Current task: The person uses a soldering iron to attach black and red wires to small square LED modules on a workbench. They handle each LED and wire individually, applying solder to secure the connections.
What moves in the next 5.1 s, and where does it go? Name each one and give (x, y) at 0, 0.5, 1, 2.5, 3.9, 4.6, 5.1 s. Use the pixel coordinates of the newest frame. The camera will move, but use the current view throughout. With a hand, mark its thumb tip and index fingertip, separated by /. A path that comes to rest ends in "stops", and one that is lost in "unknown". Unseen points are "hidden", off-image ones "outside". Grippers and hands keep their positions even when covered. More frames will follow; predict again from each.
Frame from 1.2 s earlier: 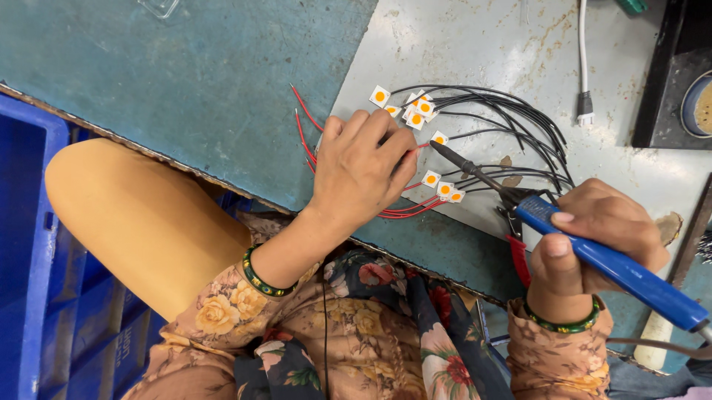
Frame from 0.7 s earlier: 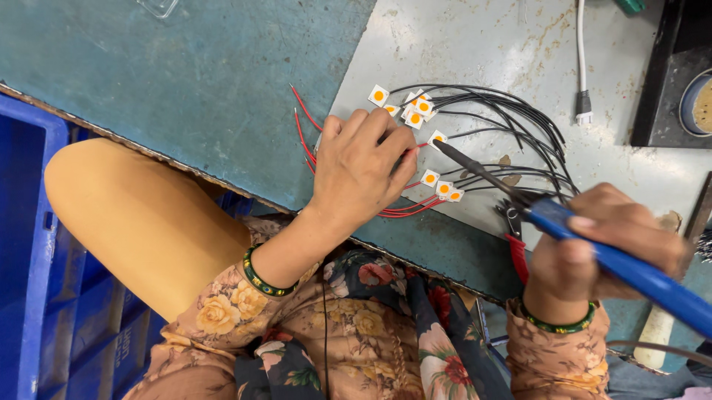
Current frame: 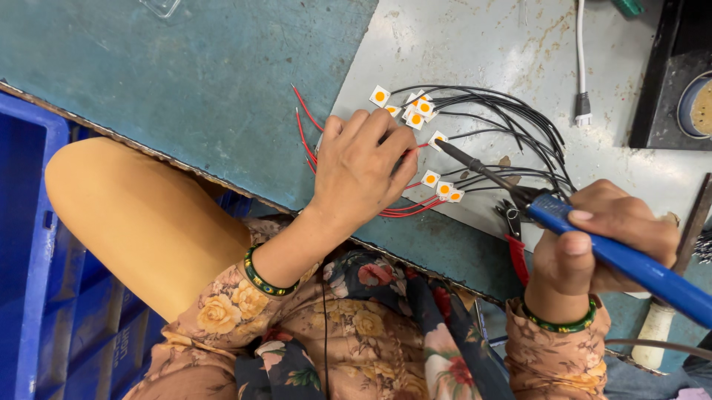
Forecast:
blue soldering iron: (573, 230) (570, 233) (570, 234) (572, 224) (666, 230) outside outside
bunch of LED modules with red and black wires: (444, 190) (444, 190) (444, 190) (444, 190) (456, 192) (483, 143) hidden
left hand: (417, 151)/(406, 149) (418, 152)/(408, 150) (418, 150)/(407, 148) (416, 149)/(407, 146) (388, 207)/(383, 211) (374, 78)/(351, 50) unknown
right hand: (576, 233)/(611, 222) (561, 234)/(602, 227) (560, 237)/(598, 228) (584, 227)/(613, 215) (692, 234)/(703, 213) outside outside

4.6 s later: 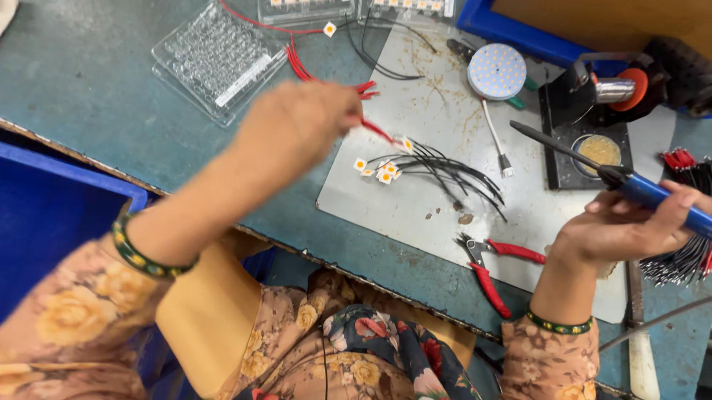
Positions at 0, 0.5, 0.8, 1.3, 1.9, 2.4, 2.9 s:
blue soldering iron: (636, 187) (639, 185) (644, 183) (648, 202) (659, 194) (653, 183) (650, 202)
bunch of LED modules with red and black wires: (405, 144) outside outside (332, 12) outside outside outside
left hand: (355, 123)/(346, 116) outside outside (289, 26)/(274, 20) outside outside outside
right hand: (695, 201)/(656, 195) (697, 206)/(661, 199) (698, 205)/(667, 196) (695, 214)/(679, 218) outside/(685, 201) (703, 191)/(668, 193) (680, 209)/(653, 211)

